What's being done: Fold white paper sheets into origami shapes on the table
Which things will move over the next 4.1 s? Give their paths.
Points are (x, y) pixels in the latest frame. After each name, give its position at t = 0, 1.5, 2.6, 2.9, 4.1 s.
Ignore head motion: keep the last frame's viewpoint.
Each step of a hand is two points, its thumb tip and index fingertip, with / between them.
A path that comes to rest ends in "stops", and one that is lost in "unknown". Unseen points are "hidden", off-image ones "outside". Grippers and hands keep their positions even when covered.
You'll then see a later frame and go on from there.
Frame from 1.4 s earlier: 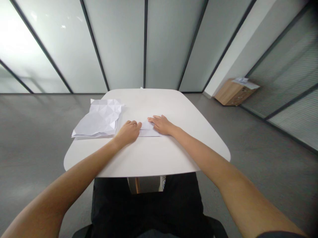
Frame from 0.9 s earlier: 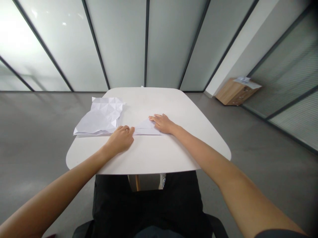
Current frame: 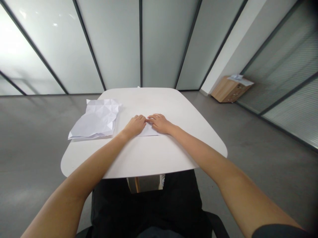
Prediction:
left hand: (146, 123)/(146, 121) (145, 124)/(148, 119) (144, 123)/(148, 118) (145, 123)/(148, 118) (143, 136)/(145, 131)
right hand: (153, 124)/(146, 120) (170, 134)/(164, 131) (157, 128)/(151, 123) (161, 133)/(155, 127) (163, 133)/(156, 129)

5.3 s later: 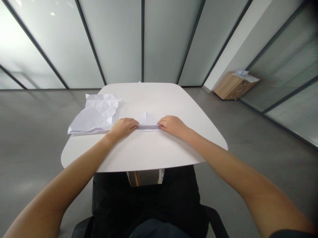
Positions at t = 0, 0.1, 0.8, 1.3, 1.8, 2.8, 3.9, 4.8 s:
left hand: (137, 126)/(138, 126) (137, 126)/(137, 126) (137, 123)/(138, 120) (143, 126)/(142, 123) (144, 124)/(143, 120) (143, 125)/(141, 121) (147, 124)/(142, 120) (145, 131)/(148, 128)
right hand: (160, 126)/(159, 126) (160, 126)/(160, 126) (161, 123)/(160, 122) (161, 123)/(158, 120) (161, 123)/(159, 120) (153, 125)/(152, 120) (151, 124)/(152, 121) (151, 123)/(155, 117)

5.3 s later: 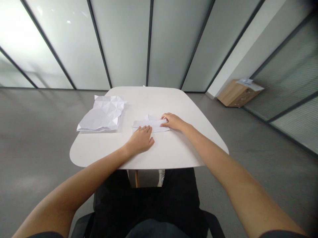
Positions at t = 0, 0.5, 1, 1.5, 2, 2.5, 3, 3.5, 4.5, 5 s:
left hand: (152, 138)/(152, 129) (151, 139)/(152, 128) (151, 139)/(153, 128) (151, 139)/(152, 129) (144, 136)/(146, 129) (136, 134)/(138, 131) (144, 124)/(139, 120) (144, 124)/(139, 119) (137, 123)/(138, 125) (138, 127)/(141, 127)
right hand: (161, 125)/(161, 120) (164, 125)/(163, 120) (167, 121)/(165, 119) (152, 123)/(154, 116) (163, 123)/(164, 115) (165, 123)/(165, 116) (165, 123)/(163, 119) (159, 123)/(156, 114) (165, 124)/(163, 125) (166, 126)/(162, 127)

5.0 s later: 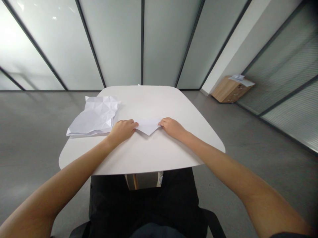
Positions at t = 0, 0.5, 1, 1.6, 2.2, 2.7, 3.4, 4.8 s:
white folded origami paper sheet: (148, 127) (148, 120) (147, 119) (147, 120) (148, 116) (145, 127) (147, 131) (148, 131)
left hand: (134, 128)/(136, 128) (137, 123)/(135, 124) (136, 123)/(135, 119) (134, 127)/(137, 122) (136, 116)/(136, 117) (145, 119)/(146, 126) (150, 123)/(147, 128) (149, 120)/(149, 127)
right hand: (162, 125)/(158, 126) (160, 123)/(160, 124) (160, 122)/(160, 121) (160, 123)/(159, 119) (162, 113)/(162, 111) (154, 117)/(155, 117) (153, 114)/(154, 114) (153, 115)/(155, 117)

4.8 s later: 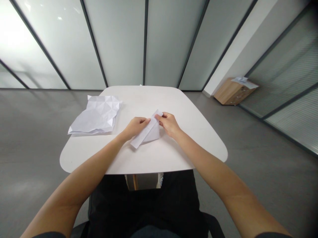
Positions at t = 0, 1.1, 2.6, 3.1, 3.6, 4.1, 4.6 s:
white folded origami paper sheet: (149, 131) (150, 135) (150, 129) (150, 129) (152, 135) (152, 138) (152, 139)
left hand: (151, 120)/(150, 127) (152, 123)/(151, 128) (149, 120)/(146, 119) (149, 119)/(148, 121) (148, 118)/(147, 121) (150, 121)/(149, 122) (150, 122)/(147, 123)
right hand: (154, 115)/(157, 117) (154, 116)/(157, 119) (153, 119)/(155, 118) (154, 119)/(154, 121) (152, 122)/(154, 125) (151, 124)/(153, 126) (149, 126)/(149, 127)

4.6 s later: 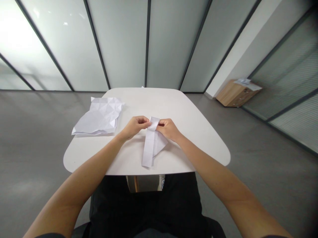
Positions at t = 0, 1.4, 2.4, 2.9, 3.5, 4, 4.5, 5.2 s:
white folded origami paper sheet: (154, 141) (152, 140) (152, 136) (155, 129) stops
left hand: (152, 124)/(149, 125) (151, 119)/(145, 122) (153, 123)/(149, 123) (154, 123)/(151, 127) (156, 127)/(152, 131) (155, 127)/(152, 131) (156, 126)/(149, 130) (156, 127)/(148, 131)
right hand: (151, 127)/(151, 128) (150, 123)/(155, 129) (154, 120)/(155, 125) (160, 116)/(159, 120) (160, 116)/(159, 120) (160, 116)/(161, 122) (157, 116)/(158, 120) (158, 116)/(160, 119)

